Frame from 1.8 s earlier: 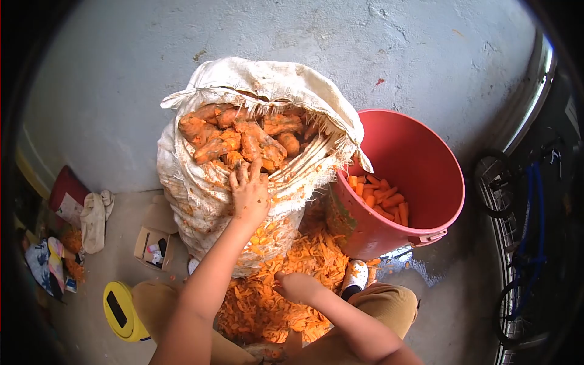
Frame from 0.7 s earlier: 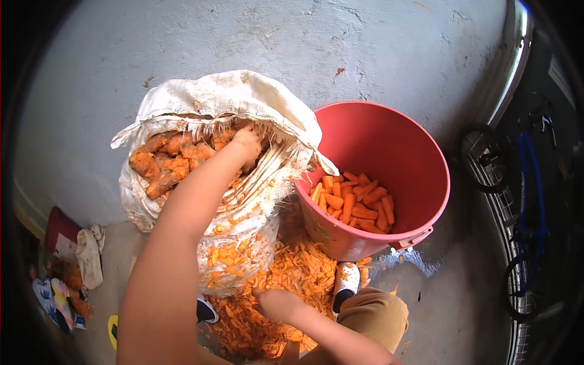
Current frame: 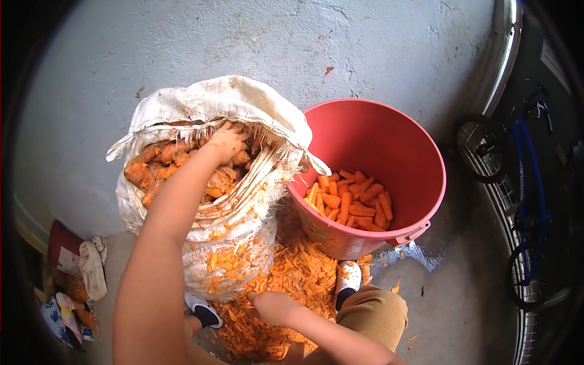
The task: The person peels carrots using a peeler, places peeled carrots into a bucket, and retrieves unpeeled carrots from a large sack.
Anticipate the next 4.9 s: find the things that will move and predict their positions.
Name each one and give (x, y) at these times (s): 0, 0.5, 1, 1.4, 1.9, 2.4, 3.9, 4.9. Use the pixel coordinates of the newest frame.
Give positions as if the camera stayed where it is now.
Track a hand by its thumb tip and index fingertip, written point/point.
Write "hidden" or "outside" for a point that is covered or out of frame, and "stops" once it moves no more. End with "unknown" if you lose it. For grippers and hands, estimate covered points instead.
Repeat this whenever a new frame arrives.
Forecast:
short stubby carrot: (239, 156) (235, 156) (187, 161) (178, 158) (161, 144) (226, 139) (247, 166) (247, 166)
left hand: (229, 161)/(243, 147) (235, 173)/(244, 151) (189, 172)/(185, 152) (156, 153)/(175, 151) (163, 154)/(157, 134) (216, 149)/(226, 125) (210, 155)/(202, 146) (212, 160)/(202, 153)

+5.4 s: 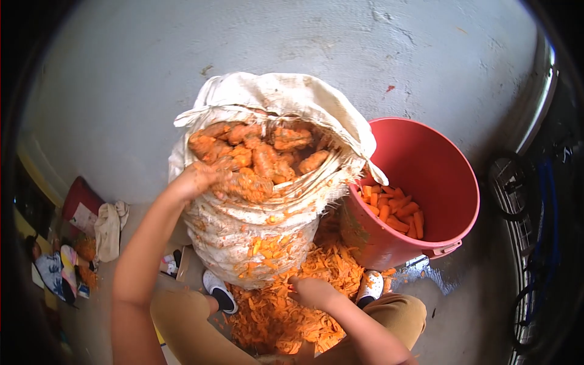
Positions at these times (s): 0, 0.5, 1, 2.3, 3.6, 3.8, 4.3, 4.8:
orange-red plastic peeler: (292, 287) (287, 283) (295, 269) (268, 223) (330, 192) (297, 210) (300, 212) (274, 229)
large thick carrot: (243, 184) (240, 222) (237, 222) (254, 228) (265, 244) (259, 240) (260, 241) (259, 246)
left hand: (233, 175)/(230, 184) (218, 224)/(228, 227) (224, 238)/(238, 233) (250, 248)/(250, 238) (258, 262)/(258, 259) (255, 258)/(258, 256) (254, 259)/(257, 258) (256, 265)/(258, 261)
right hand: (292, 294)/(296, 286) (285, 289)/(290, 281) (291, 271)/(298, 270) (279, 205)/(279, 204) (344, 175)/(339, 178) (310, 185)/(310, 187) (313, 195)/(313, 195) (284, 211)/(285, 212)

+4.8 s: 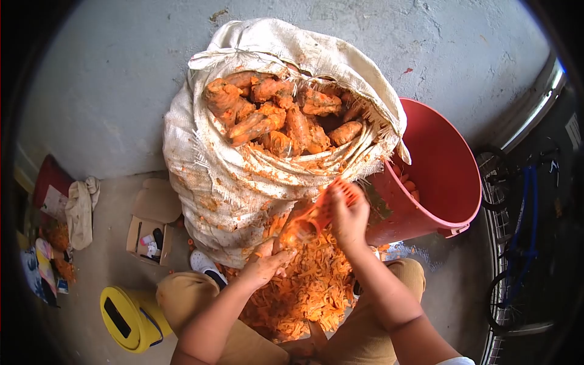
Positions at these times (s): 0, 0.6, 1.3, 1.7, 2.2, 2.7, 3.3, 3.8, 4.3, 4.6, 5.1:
orange-red plastic peeler: (321, 208) (346, 194) (337, 199) (316, 211) (367, 188) (306, 224) (308, 225) (337, 204) (360, 194) (312, 225) (332, 208)
large thick carrot: (294, 229) (301, 231) (289, 232) (292, 236) (285, 230) (284, 235) (285, 238) (292, 239) (299, 240) (293, 243) (289, 236)
left hand: (294, 252)/(292, 247) (299, 254)/(292, 251) (288, 253)/(287, 248) (297, 251)/(291, 253) (282, 252)/(279, 250) (293, 257)/(289, 248) (289, 263)/(282, 247) (288, 265)/(280, 251) (286, 266)/(281, 249) (289, 265)/(285, 249) (290, 256)/(286, 244)
right hand: (336, 187)/(333, 188) (359, 177)/(357, 179) (354, 175)/(347, 179) (327, 191)/(328, 192) (387, 166)/(382, 167) (317, 200)/(318, 201) (322, 201)/(321, 204) (352, 185)/(346, 188) (372, 178)/(368, 180) (329, 201)/(329, 200) (344, 184)/(338, 185)

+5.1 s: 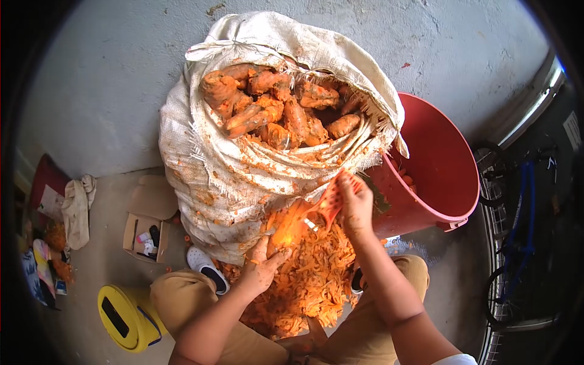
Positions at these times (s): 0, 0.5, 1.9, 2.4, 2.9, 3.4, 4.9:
orange-red plastic peeler: (330, 201) (309, 210) (342, 199) (350, 189) (354, 181) (311, 212) (355, 187)
large thick carrot: (287, 230) (288, 232) (298, 228) (295, 226) (288, 219) (268, 228) (279, 234)
left hand: (289, 250)/(284, 238) (294, 250)/(290, 237) (300, 249)/(295, 235) (294, 246)/(289, 237) (286, 242)/(279, 227) (263, 247)/(255, 246) (274, 253)/(272, 253)
right hand: (343, 176)/(336, 178) (325, 188)/(326, 190) (355, 169)/(347, 177) (363, 168)/(357, 167) (366, 159)/(361, 160) (320, 211)/(329, 207) (368, 168)/(364, 166)

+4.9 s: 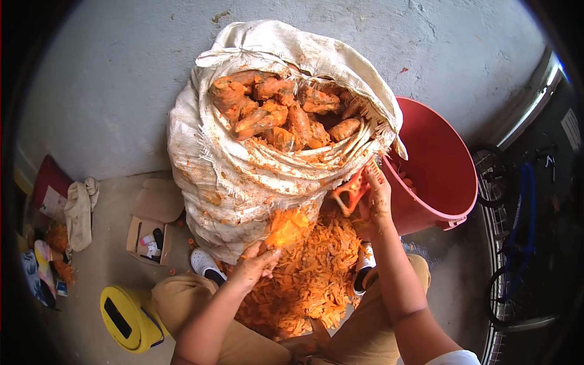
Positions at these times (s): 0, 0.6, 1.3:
orange-red plastic peeler: (356, 187) (359, 215) (348, 210)
large thick carrot: (285, 232) (313, 236) (309, 237)
left hand: (280, 250)/(277, 250) (311, 254)/(309, 254) (295, 250)/(301, 255)
right hand: (368, 168)/(364, 167) (371, 206)/(374, 202) (362, 200)/(366, 192)

